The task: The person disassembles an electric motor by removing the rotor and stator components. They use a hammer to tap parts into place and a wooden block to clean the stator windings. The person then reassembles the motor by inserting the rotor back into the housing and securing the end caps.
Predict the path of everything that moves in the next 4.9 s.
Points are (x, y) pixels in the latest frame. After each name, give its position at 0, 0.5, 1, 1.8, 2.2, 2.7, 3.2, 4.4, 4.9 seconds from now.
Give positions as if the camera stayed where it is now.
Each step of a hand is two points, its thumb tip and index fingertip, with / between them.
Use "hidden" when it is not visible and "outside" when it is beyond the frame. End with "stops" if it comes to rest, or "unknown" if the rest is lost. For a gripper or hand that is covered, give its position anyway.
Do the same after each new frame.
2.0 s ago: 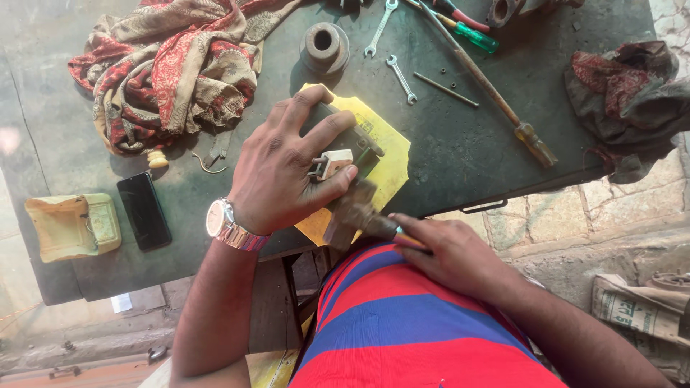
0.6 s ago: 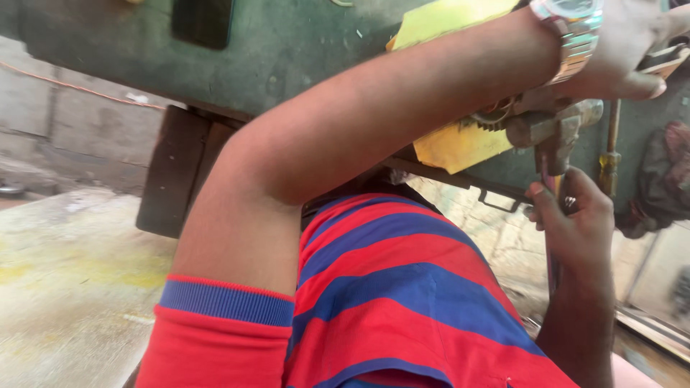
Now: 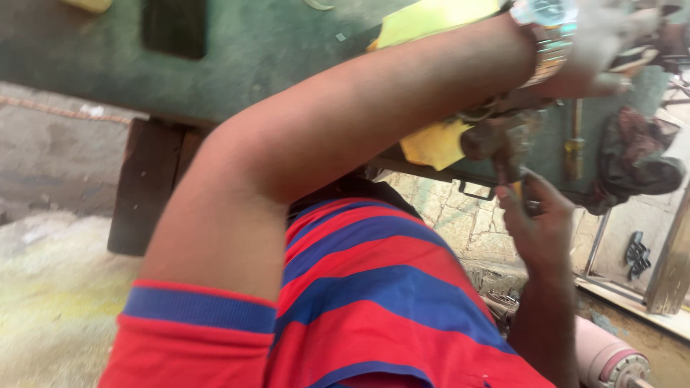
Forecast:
metal-handled hammer: (520, 189) (519, 177) (531, 168) (527, 175) (535, 169) (542, 168) (540, 169) (567, 157) (574, 126)
green motor housing on yellow base: (474, 108) (460, 90) (518, 73) (574, 72) (575, 68) (577, 69) (572, 71) (581, 79) (585, 58)
round metal motor end cap: hidden hidden hidden (597, 60) (596, 58) (601, 57) (597, 58) (620, 29) (606, 18)
left hand: (628, 79)/(675, 11) (555, 96)/(577, 33) (559, 86)/(598, 23) (565, 84)/(608, 23) (562, 82)/(605, 23) (565, 83)/(610, 18) (560, 82)/(608, 17) (573, 85)/(616, 19) (561, 83)/(610, 8)
right hand: (503, 191)/(512, 170) (494, 177)/(511, 145) (502, 168)/(515, 130) (501, 177)/(503, 140) (508, 176)/(510, 138) (517, 174)/(515, 135) (514, 173)/(515, 136) (546, 154)/(553, 133) (561, 122)/(569, 112)

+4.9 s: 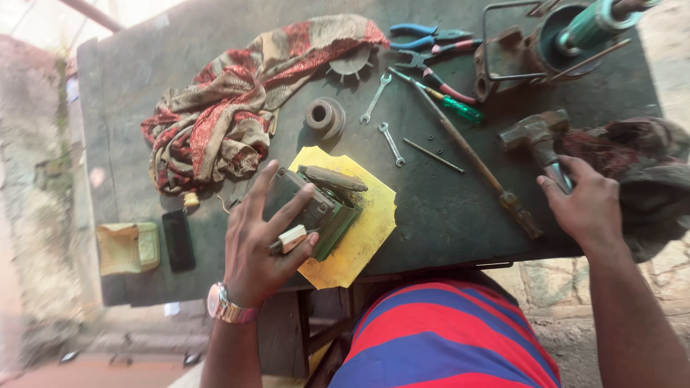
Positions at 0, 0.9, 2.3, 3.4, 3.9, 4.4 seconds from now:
metal-handled hammer: (560, 179) (540, 188) stops
green motor housing on yellow base: (323, 216) (315, 209) (275, 221) (280, 215) (293, 210) (279, 214)
round metal motor end cap: (333, 179) (333, 185) (340, 189) (431, 200) (438, 215) (436, 210)
left hand: (315, 239)/(307, 188) (301, 233)/(270, 208) (276, 252)/(247, 214) (258, 241)/(233, 201) (262, 232)/(239, 198) (254, 236)/(229, 200)
right hand: (542, 178)/(561, 158) (396, 193)/(388, 152) (360, 191)/(329, 166) (463, 201)/(429, 166) (442, 212)/(443, 191) (452, 191)/(453, 176)

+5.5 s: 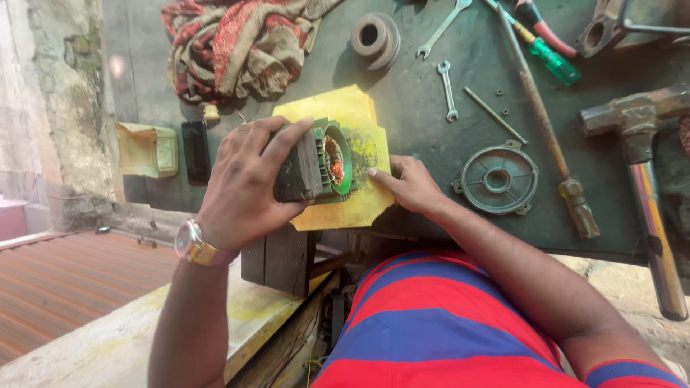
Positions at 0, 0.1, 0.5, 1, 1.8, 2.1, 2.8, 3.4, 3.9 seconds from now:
green motor housing on yellow base: (321, 162) (316, 168) (306, 184) (302, 190) stops
left hand: (307, 203)/(303, 122) (298, 207)/(277, 124) (281, 253)/(206, 193) (291, 243)/(234, 194) (269, 246)/(225, 193) (282, 243)/(232, 192) (289, 244)/(241, 195) stops
right hand: (368, 170)/(372, 170) (370, 168)/(378, 170) (375, 167)/(424, 178) (356, 184)/(395, 199) (384, 201)/(403, 226) (336, 216)/(338, 204) (287, 249)/(286, 217) (302, 240)/(308, 200) (311, 234)/(310, 201)

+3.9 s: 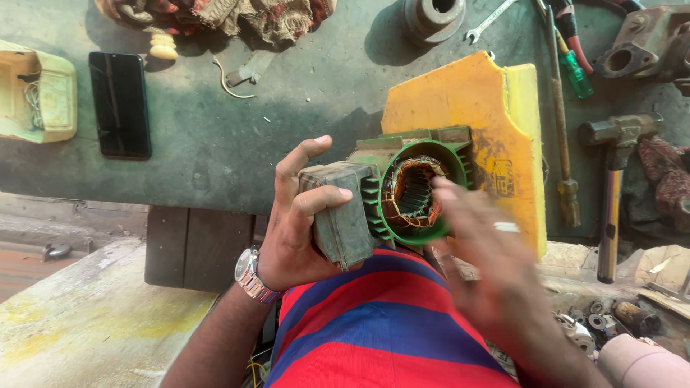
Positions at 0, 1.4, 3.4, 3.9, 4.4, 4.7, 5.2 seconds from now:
green motor housing on yellow base: (426, 189) (441, 181) (429, 204) (423, 183) (368, 140) (359, 141) (423, 203)
left hand: (370, 249)/(342, 190) (370, 234)/(350, 199) (366, 249)/(342, 215) (380, 236)/(331, 171) (324, 207)/(258, 150) (314, 220)/(258, 162) (301, 228)/(324, 199)
right hand: (439, 242)/(443, 203) (539, 236)/(582, 207) (518, 282)/(561, 265) (513, 297)/(586, 253) (450, 209)/(496, 151) (452, 186)/(477, 144) (534, 192)/(592, 124)

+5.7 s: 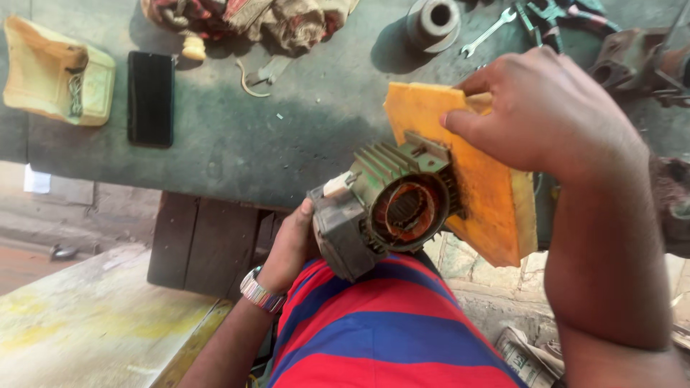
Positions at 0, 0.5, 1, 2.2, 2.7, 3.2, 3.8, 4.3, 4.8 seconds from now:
green motor housing on yellow base: (412, 199) (395, 192) (354, 163) (364, 168) (368, 170) (367, 169) (370, 169) (362, 167) (384, 166)
left hand: (303, 199)/(335, 193) (310, 218)/(308, 171) (297, 180)/(294, 155) (309, 176)/(299, 161) (311, 175)/(317, 165) (321, 180)/(324, 169) (276, 197)/(273, 190) (325, 235)/(292, 157) (334, 223)/(297, 153)
right hand: (454, 120)/(472, 93) (430, 91)/(448, 55) (410, 182)/(423, 135) (423, 191)/(435, 144) (425, 190)/(436, 143) (423, 188)/(435, 141) (427, 187)/(439, 145) (424, 186)/(440, 144) (460, 192)/(482, 159)

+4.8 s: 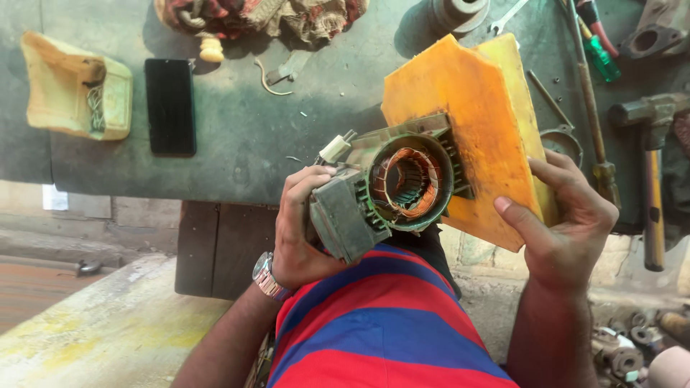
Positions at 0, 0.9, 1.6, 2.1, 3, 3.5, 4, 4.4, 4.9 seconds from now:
green motor housing on yellow base: (415, 178) (420, 165) (416, 170) (412, 173) (419, 163) (433, 162) (546, 194) (456, 163) (453, 154)
left hand: (365, 242)/(323, 175) (384, 236)/(333, 160) (375, 237)/(326, 167) (371, 240)/(327, 171) (338, 204)/(302, 152) (407, 249)/(376, 153) (451, 255)/(570, 236) (378, 178)/(449, 199) (365, 207)/(481, 155)
right hand: (499, 197)/(521, 161) (512, 184)/(531, 143) (467, 179)/(460, 138) (513, 167)/(508, 142) (513, 182)/(507, 98) (508, 209)/(499, 157) (442, 242)/(425, 227) (486, 220)/(471, 207) (496, 206)/(485, 205)

